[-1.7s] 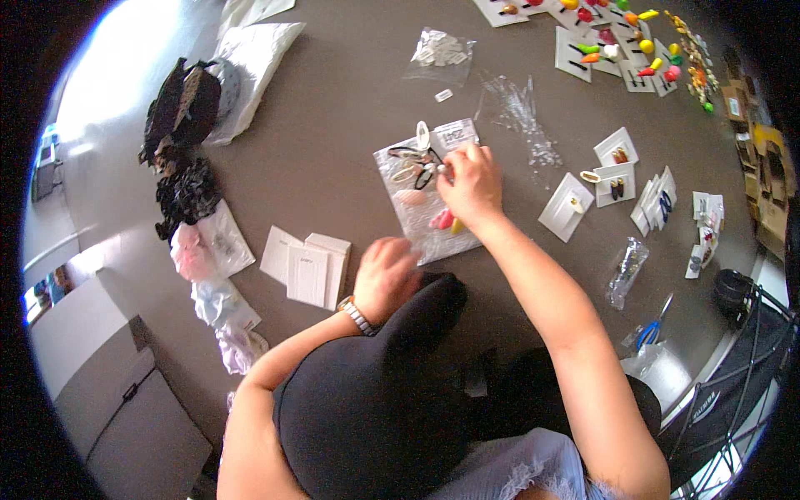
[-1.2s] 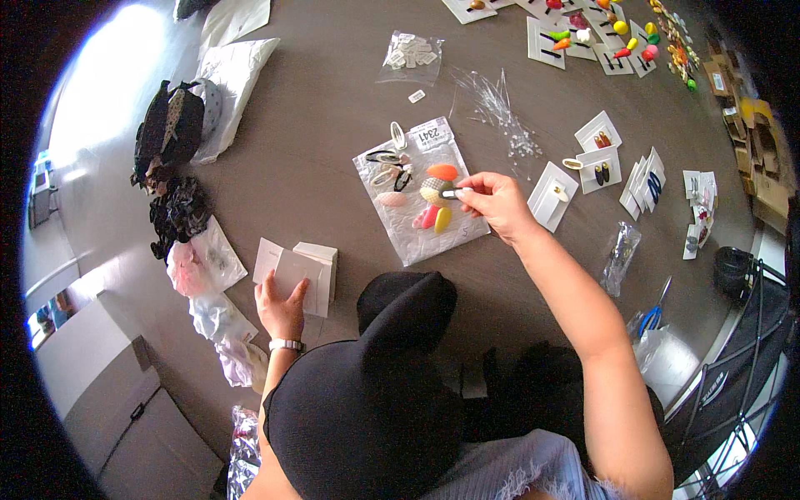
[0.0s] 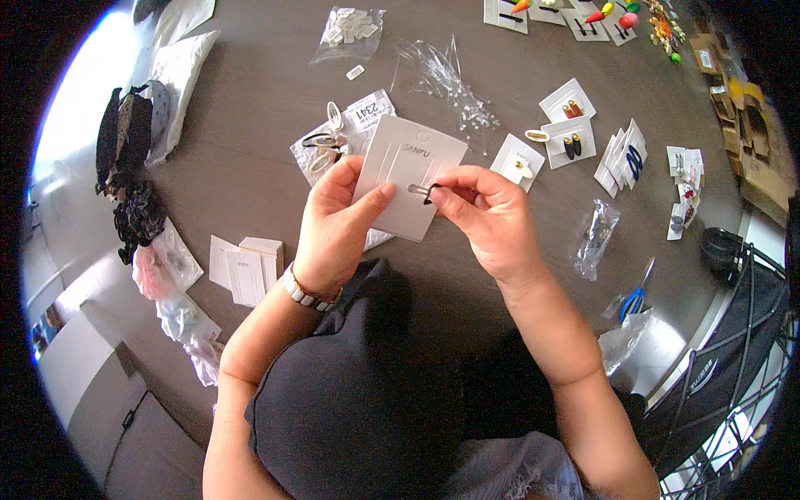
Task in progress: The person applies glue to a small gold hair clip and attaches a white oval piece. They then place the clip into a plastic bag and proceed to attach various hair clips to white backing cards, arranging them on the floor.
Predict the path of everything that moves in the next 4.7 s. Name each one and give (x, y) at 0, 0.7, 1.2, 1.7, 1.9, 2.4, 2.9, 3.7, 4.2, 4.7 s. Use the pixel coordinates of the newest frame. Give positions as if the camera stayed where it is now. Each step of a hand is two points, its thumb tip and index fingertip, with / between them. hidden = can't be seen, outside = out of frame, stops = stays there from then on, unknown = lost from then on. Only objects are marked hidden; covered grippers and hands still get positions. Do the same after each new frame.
white backing card: (406, 177) (420, 180) (415, 175) (426, 180) (425, 186) (402, 191) (270, 167) (253, 177) (297, 172) (327, 172)
black hair clip with white bead: (425, 192) (447, 192) (447, 193) (436, 194) (434, 191) (415, 187) (280, 159) (266, 168) (310, 163) (347, 165)
black hair clip with white bead: (320, 140) (320, 140) (320, 140) (320, 140) (320, 140) (320, 140) (320, 140) (326, 142) (345, 163) (360, 186)
left hand: (389, 185)/(389, 164) (398, 182)/(404, 168) (395, 183)/(396, 167) (409, 189)/(407, 166) (415, 190)/(413, 162) (392, 177)/(399, 158) (260, 165)/(268, 157) (247, 170)/(256, 163) (291, 163)/(299, 154) (323, 164)/(328, 149)
right hand: (434, 195)/(438, 185) (453, 193)/(460, 197) (454, 190)/(462, 195) (447, 187)/(459, 195) (443, 179)/(455, 188) (429, 197)/(433, 191) (406, 170)/(404, 158) (336, 144)/(337, 136) (371, 172)/(366, 162) (377, 189)/(380, 176)

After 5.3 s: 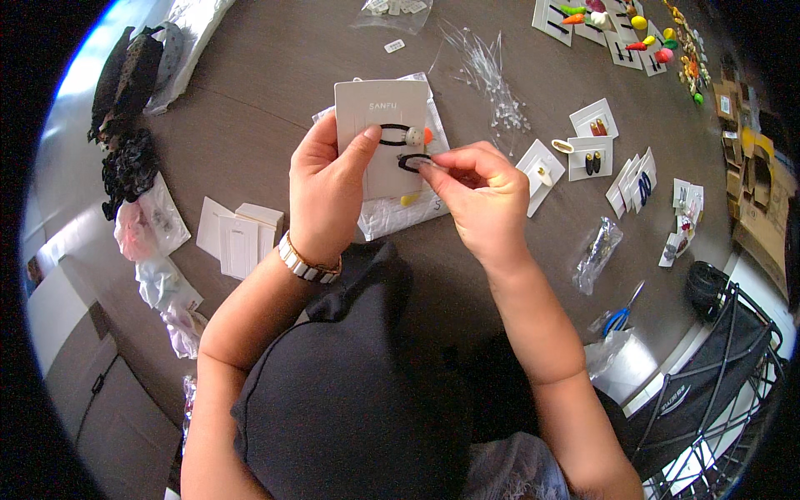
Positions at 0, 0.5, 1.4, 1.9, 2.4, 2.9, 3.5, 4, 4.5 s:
white backing card: (381, 137) (379, 134) (398, 141) (404, 143) (584, 117) (623, 160) (688, 215) stops
black hair clip with white bead: (396, 135) (396, 130) (408, 137) (413, 136) (590, 125) (627, 166) (691, 216) stops
black hair clip with white bead: (418, 162) (422, 158) (412, 164) (410, 161) (574, 119) (616, 158) (683, 216) stops
left hand: (373, 131)/(378, 114) (370, 124)/(378, 109) (400, 143)/(393, 110) (392, 131)/(397, 107) (400, 153)/(415, 146) (384, 175)/(389, 166) (342, 171)/(314, 119) (335, 161)/(325, 127) (334, 156)/(328, 141)
right hand: (426, 171)/(433, 162) (434, 168)/(441, 160) (430, 160)/(425, 157) (438, 158)/(428, 162) (579, 142)/(573, 137) (621, 177)/(616, 174) (669, 221)/(666, 218) (577, 143)/(570, 138) (486, 142)/(482, 139)

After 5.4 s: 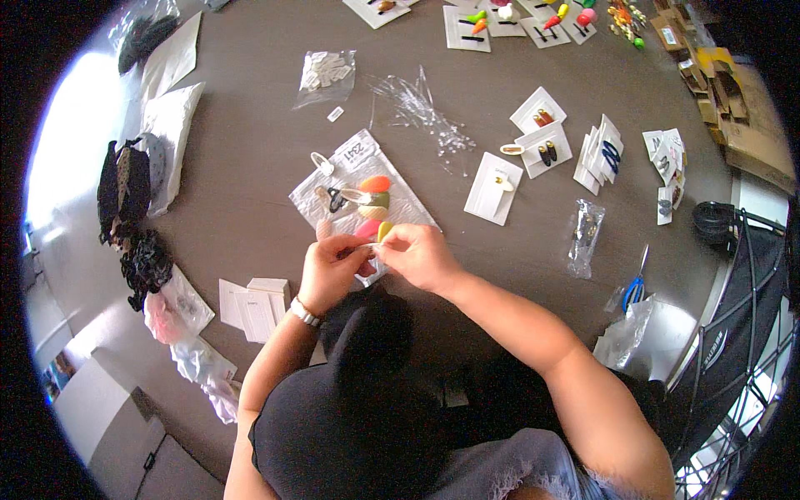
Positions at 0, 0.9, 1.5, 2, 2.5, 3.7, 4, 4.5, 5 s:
white backing card: (256, 315) (260, 317) (262, 318) (259, 267) (297, 249) (317, 256) (332, 256) (345, 257) (333, 270)
cream hair clip with pink bead: (371, 245) (422, 193) (403, 200) (371, 229) (371, 234) (379, 231) (373, 230) (374, 242) (343, 263)
left hand: (367, 248)/(369, 246) (300, 202)/(292, 192) (262, 315)/(235, 311) (251, 249)/(259, 243) (309, 216)/(316, 202) (327, 216)/(335, 202) (342, 216)/(351, 193) (352, 226)/(355, 199) (317, 240)/(322, 225)
right hand: (376, 250)/(384, 251) (424, 194)/(423, 201) (408, 201)/(409, 207) (379, 230)/(377, 237) (379, 236)/(377, 244) (385, 233)/(393, 240) (377, 236)/(388, 243) (376, 236)/(384, 235) (363, 249)/(356, 248)

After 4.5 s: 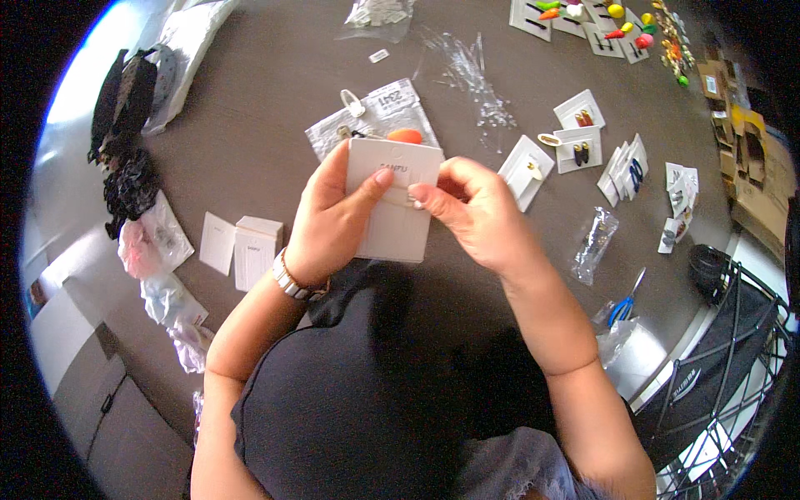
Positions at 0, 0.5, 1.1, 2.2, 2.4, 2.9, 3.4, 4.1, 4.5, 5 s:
white backing card: (392, 200) (355, 218) (303, 175) (383, 198) (380, 171) (382, 168) (372, 162) (393, 163) (403, 166) (577, 109)
cream hair clip with pink bead: (400, 196) (362, 212) (309, 165) (402, 190) (396, 162) (399, 155) (395, 147) (410, 150) (423, 148) (599, 122)
cream hair clip with pink bead: (383, 145) (383, 145) (383, 149) (433, 170) (448, 159) (410, 182) (401, 174) (422, 165) (427, 163) (588, 128)
left hand: (387, 171)/(395, 143) (336, 181)/(343, 166) (288, 152)/(296, 145) (373, 163)/(379, 152) (366, 140)/(374, 128) (364, 136)/(371, 124) (355, 142)/(360, 131) (381, 165)/(370, 126) (394, 162)/(388, 123) (359, 167)/(333, 135)
right hand: (412, 188)/(415, 191) (388, 201)/(378, 199) (391, 150)/(394, 139) (423, 171)/(427, 172) (462, 160)/(462, 157) (425, 183)/(430, 172) (407, 186)/(413, 169) (417, 178)/(421, 163) (433, 179)/(439, 155) (586, 140)/(584, 129)

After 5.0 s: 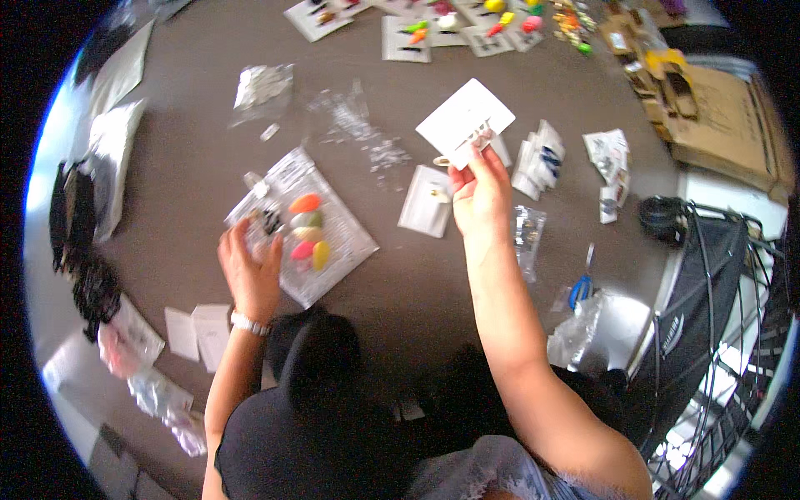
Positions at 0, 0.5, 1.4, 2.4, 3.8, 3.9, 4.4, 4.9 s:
white backing card: (465, 122) (600, 181) stops
cream hair clip with pink bead: (482, 131) (610, 184) hidden hidden hidden hidden hidden hidden
cream hair clip with pink bead: (472, 141) (606, 186) hidden hidden hidden hidden hidden hidden
white backing card: (214, 337) (214, 337) (214, 337) (217, 351) (262, 257) (281, 248) (310, 243) (296, 220)
black hair clip with white bead: hidden (266, 217) (266, 217) (273, 199) (272, 241) (289, 223) (341, 213) (369, 188)
left hand: (277, 241)/(247, 219) (272, 243)/(224, 219) (244, 240)/(235, 228) (218, 340)/(201, 334) (219, 233)/(223, 224) (239, 237)/(244, 226) (269, 223)/(289, 195) (279, 210)/(287, 189)
right hand: (478, 151)/(475, 140) (535, 167)/(536, 162) (311, 256)/(317, 222) (289, 210)/(286, 197) (278, 249)/(274, 248) (294, 231)/(288, 231) (338, 214)/(333, 222) (367, 198)/(362, 195)

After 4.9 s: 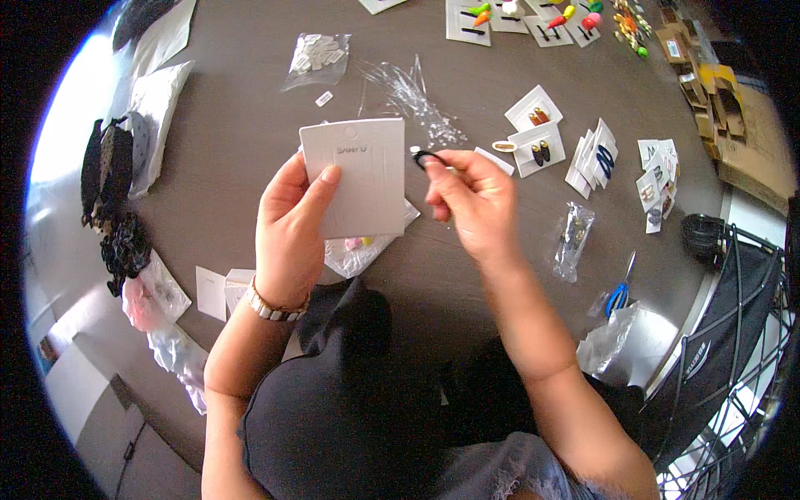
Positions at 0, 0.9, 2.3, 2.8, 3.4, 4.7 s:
white backing card: (355, 177) (369, 195) (354, 183) (363, 195) (345, 194) (229, 178)
black hair clip with white bead: (429, 160) (390, 192) (392, 177) (381, 184) (364, 184) (237, 158)
left hand: (332, 172)/(342, 152) (348, 177)/(358, 164) (338, 163)/(349, 148) (349, 167)/(363, 148) (361, 169)/(350, 147) (208, 156)/(223, 153)
right hand: (425, 170)/(419, 167) (389, 202)/(398, 202) (400, 177)/(412, 187) (386, 180)/(395, 173) (384, 189)/(392, 176) (339, 192)/(342, 171)

